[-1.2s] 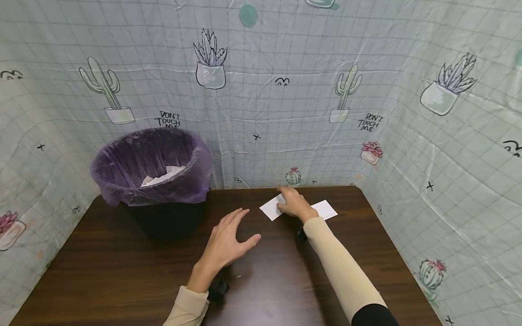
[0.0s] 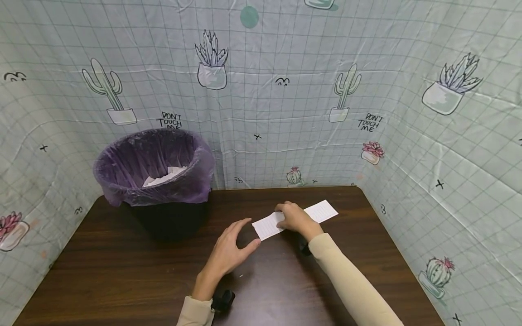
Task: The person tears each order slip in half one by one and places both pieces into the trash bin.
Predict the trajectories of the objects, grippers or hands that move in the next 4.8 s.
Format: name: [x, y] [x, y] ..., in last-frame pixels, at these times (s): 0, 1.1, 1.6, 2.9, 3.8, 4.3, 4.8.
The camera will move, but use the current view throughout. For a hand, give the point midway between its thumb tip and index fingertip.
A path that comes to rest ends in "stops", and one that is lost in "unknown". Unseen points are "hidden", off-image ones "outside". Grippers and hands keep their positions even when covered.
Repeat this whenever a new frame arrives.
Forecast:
white lined order slip: [272, 224] [264, 246] [261, 249] [254, 254] stops
left hand: [258, 228] [254, 231] [252, 231] [255, 240] stops
right hand: [278, 217] [271, 235] [268, 237] [257, 240] stops

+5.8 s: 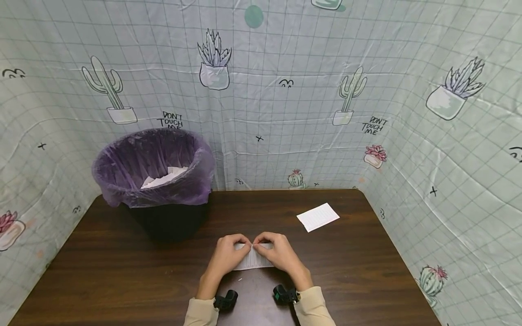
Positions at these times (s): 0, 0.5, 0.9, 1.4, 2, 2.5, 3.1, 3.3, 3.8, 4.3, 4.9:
white lined order slip: [253, 257] [252, 253] [253, 249] [251, 249] stops
left hand: [252, 243] [251, 241] [245, 238] [241, 238] [240, 237] stops
right hand: [256, 243] [258, 239] [263, 236] [266, 237] [267, 235] stops

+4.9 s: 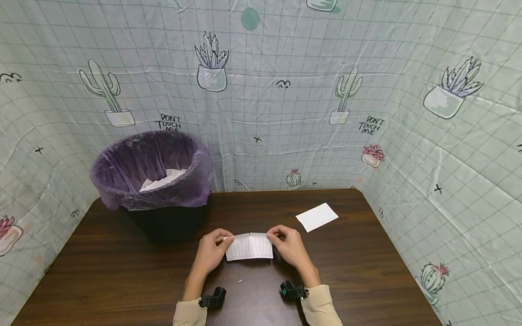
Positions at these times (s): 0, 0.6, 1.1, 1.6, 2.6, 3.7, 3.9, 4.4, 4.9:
right hand: [269, 235] [270, 234] [272, 233] [272, 233] [279, 230] stops

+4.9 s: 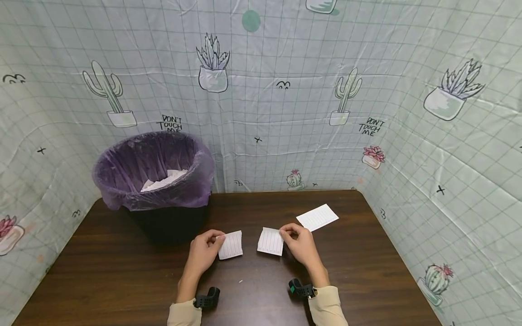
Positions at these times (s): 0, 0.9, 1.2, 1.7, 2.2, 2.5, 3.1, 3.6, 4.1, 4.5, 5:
half of a lined order slip: [230, 244] [228, 244] [227, 241] [220, 232] [209, 219] [202, 211] [171, 188] [141, 172] [134, 163] [134, 164] [127, 165]
half of a lined order slip: [271, 242] [270, 240] [267, 240] [263, 230] [251, 210] [242, 199] [219, 181] [196, 166] [187, 155] [179, 151] [174, 154]
left hand: [228, 235] [226, 234] [224, 231] [218, 223] [207, 209] [199, 201] [165, 179] [134, 161] [124, 154] [123, 159] [116, 158]
right hand: [281, 231] [282, 230] [278, 228] [274, 219] [262, 198] [253, 186] [230, 168] [210, 152] [199, 142] [190, 138] [183, 141]

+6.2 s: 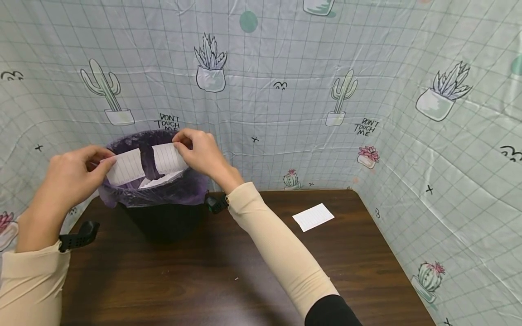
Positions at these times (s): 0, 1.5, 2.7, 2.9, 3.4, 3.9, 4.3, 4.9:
white lined order slip: [313, 217] [313, 217] [315, 216] [316, 215] [313, 218] [302, 225] [295, 227] [291, 228]
left hand: [119, 159] [219, 205] [259, 235] [262, 236] [267, 241] [258, 237] stops
right hand: [177, 143] [244, 185] [308, 207] [313, 205] [320, 209] [310, 218] [303, 222] [297, 225]

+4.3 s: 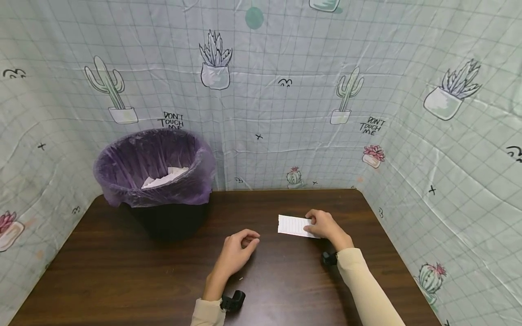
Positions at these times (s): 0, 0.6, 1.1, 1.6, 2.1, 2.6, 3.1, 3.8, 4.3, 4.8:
white lined order slip: [299, 226] [295, 228] [281, 233] [265, 246] [257, 250] [258, 256] [259, 256] [257, 257] [254, 258] [255, 250]
left hand: [261, 236] [260, 237] [259, 236] [257, 234] [255, 235] [257, 241] [258, 242] [256, 243] [253, 243] [248, 240]
right hand: [307, 221] [301, 224] [287, 225] [271, 235] [260, 241] [258, 242] [259, 242] [258, 243] [257, 245] [264, 237]

